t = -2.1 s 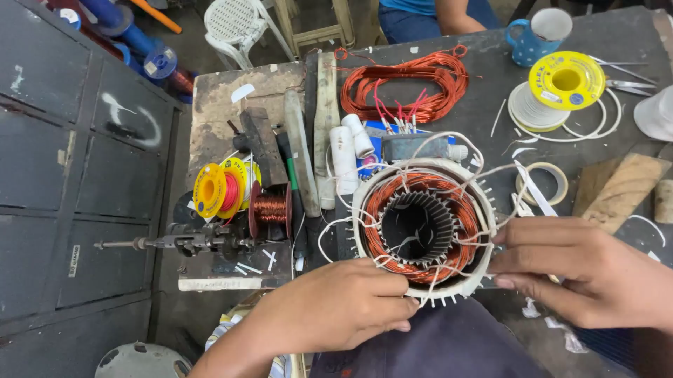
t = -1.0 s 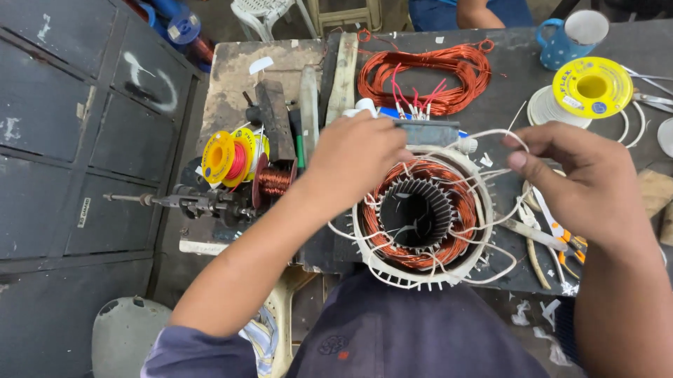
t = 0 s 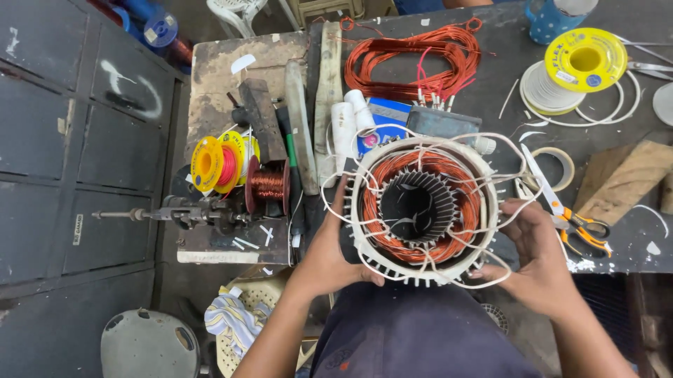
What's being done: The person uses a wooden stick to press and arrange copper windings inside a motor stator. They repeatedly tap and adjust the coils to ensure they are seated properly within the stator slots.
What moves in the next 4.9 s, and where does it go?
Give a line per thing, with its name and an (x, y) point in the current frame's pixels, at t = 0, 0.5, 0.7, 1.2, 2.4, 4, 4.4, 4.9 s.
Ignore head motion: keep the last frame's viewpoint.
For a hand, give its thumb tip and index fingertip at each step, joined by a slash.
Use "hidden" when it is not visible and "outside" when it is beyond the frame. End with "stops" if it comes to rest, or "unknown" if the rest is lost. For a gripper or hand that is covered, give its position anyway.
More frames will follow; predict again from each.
motor stator with copper windings: (423, 209) (426, 207) (423, 204) (423, 204) (419, 207) (411, 205) stops
wooden stick: (537, 214) (537, 214) (537, 214) (537, 214) (537, 214) hidden (403, 151) (420, 173)
left hand: (385, 282)/(342, 173) (378, 283)/(333, 181) (411, 313)/(389, 259) (371, 270)/(371, 267) (384, 284)/(396, 279) (425, 278)/(419, 260) (403, 266)/(411, 259) (407, 269)/(410, 262)
right hand: (479, 276)/(507, 212) (508, 270)/(530, 240) (490, 298)/(495, 266) (502, 294)/(532, 313) (440, 265)/(445, 252) (530, 256)/(484, 270) (430, 190)/(441, 217) (439, 210)/(455, 237)

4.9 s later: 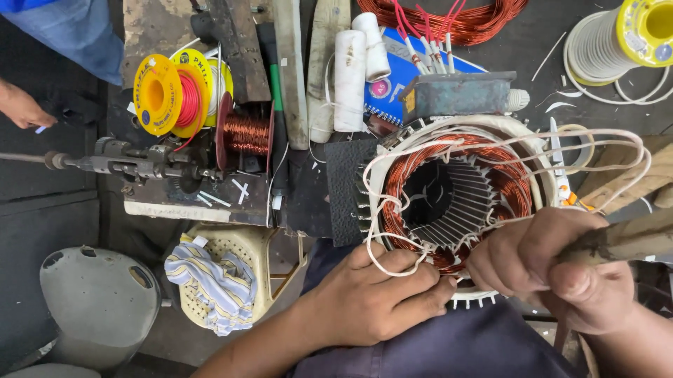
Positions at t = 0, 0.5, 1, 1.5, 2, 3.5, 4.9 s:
wooden stick: (599, 247) (602, 288) (601, 289) (618, 212) (600, 196) (619, 196) (620, 230)
left hand: (448, 298)/(449, 284) (446, 302)/(441, 286) (453, 307)/(446, 281) (427, 274)/(441, 269) (443, 277)/(444, 273) (417, 281)/(425, 274) (409, 274)/(410, 286)
right hand: (569, 278)/(546, 289) (555, 334)/(545, 318) (517, 301)/(536, 306) (525, 221)/(543, 263) (518, 217)/(536, 254) (551, 218)/(554, 252) (558, 247)/(559, 270)

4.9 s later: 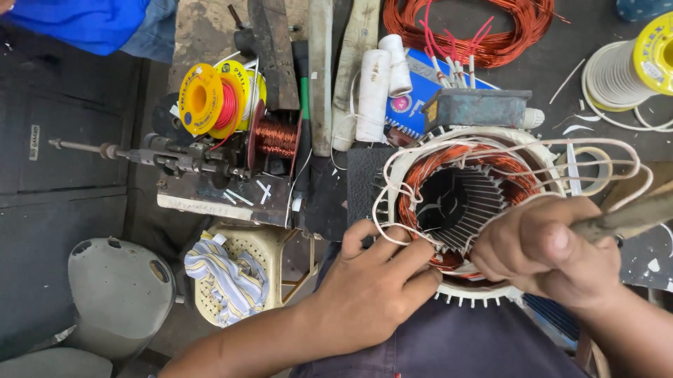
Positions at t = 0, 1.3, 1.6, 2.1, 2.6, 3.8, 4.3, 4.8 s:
wooden stick: (610, 224) (565, 327) (553, 360) (623, 235) (615, 233) (574, 318) (631, 260) (610, 260)
left hand: (419, 265)/(420, 277) (411, 261)/(411, 271) (404, 257)/(409, 266) (414, 258)/(420, 271) stops
right hand: (551, 231)/(557, 261) (482, 315)/(497, 317) (470, 330)/(498, 324) (567, 250)/(583, 266) (564, 244)/(584, 261) (494, 308)/(538, 309) (579, 272)/(598, 281) (534, 276)/(568, 289)

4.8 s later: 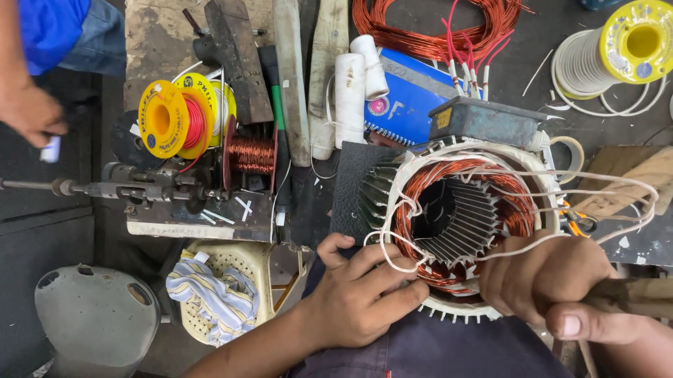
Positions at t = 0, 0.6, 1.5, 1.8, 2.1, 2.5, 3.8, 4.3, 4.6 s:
motor stator with copper windings: (469, 225) (473, 228) (467, 237) (469, 229) (464, 230) (464, 238) (467, 243) (461, 240) (470, 247)
wooden stick: (626, 295) (531, 308) (667, 344) (635, 374) (636, 350) outside outside outside (582, 339)
left hand: (414, 281)/(417, 292) (394, 274)/(393, 272) (427, 316)/(444, 314) (399, 290)/(422, 293) (408, 299)/(428, 295) (425, 314)/(437, 313) (421, 303)/(419, 312) (454, 337)/(451, 317) outside/(490, 333)
right hand: (553, 321)/(579, 317) outside/(667, 338) (591, 357)/(585, 358) (553, 373)/(554, 369) (543, 354)/(554, 354) outside outside outside/(606, 358) outside

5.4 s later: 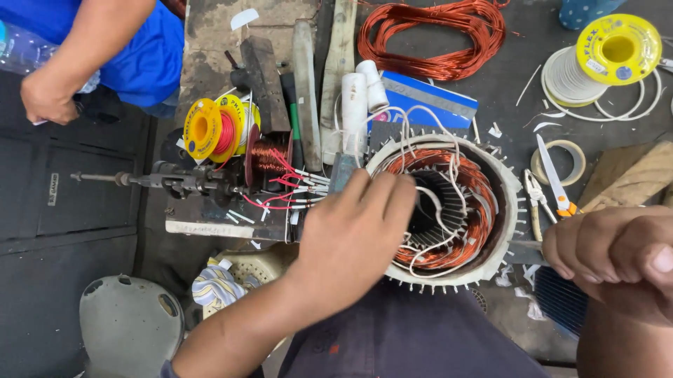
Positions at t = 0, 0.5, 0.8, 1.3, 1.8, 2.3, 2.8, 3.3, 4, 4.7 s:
motor stator with copper windings: (442, 210) (442, 210) (442, 210) (442, 210) (442, 210) (426, 212) (418, 211) (421, 210) stops
wooden stick: (528, 251) (524, 255) (527, 244) (460, 335) (568, 260) (507, 250) (537, 167) (532, 166) (536, 225) (528, 196)
left hand: (383, 192)/(400, 193) (431, 240)/(442, 227) (437, 261)/(455, 244) (422, 224)/(428, 217) (450, 323)/(439, 308) (453, 293)/(452, 265) (457, 314)/(459, 282) (448, 308)/(451, 295) (427, 310)/(450, 292) (404, 286)/(422, 274)
right hand: (652, 255)/(636, 276) (643, 254)/(626, 281) (655, 245)/(634, 272) (441, 305)/(457, 276) (504, 246)/(503, 235) (630, 238)/(612, 250) (485, 192)/(503, 218) (472, 191)/(494, 220) (452, 247)/(491, 257) (455, 206)/(486, 234)

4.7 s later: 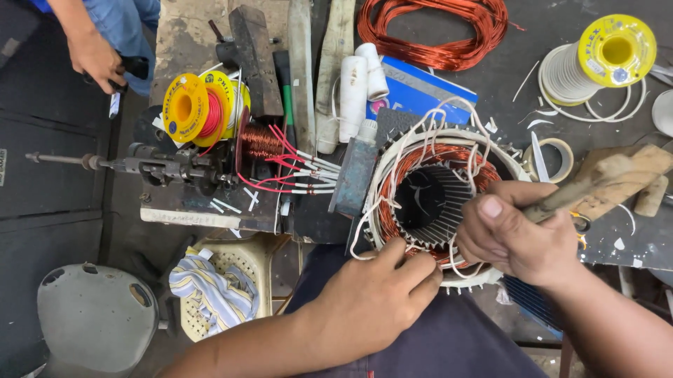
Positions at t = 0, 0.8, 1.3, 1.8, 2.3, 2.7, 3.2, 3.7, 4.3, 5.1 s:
motor stator with copper windings: (444, 207) (444, 205) (442, 206) (440, 206) (440, 204) (444, 205) (438, 207) (435, 203) (429, 200) (430, 199)
wooden stick: (563, 196) (572, 211) (560, 325) (587, 192) (553, 300) (582, 262) (521, 354) (582, 210) (542, 166) (504, 143)
left hand: (414, 282)/(432, 270) (416, 286)/(424, 276) (417, 286)/(422, 274) (412, 286)/(420, 277) (414, 287)/(420, 274) (418, 286)/(423, 275) (417, 285)/(418, 279) (413, 293)/(417, 270) (412, 258)/(417, 267) (433, 276)/(436, 263)
right hand: (483, 204)/(511, 233) (498, 262)/(523, 257) (482, 305)/(500, 303) (510, 203)/(520, 235) (467, 299)/(489, 301) (516, 267)/(522, 280) (462, 322)/(478, 319) (536, 227)/(552, 240) (478, 205)/(516, 212) (451, 190)/(489, 201)

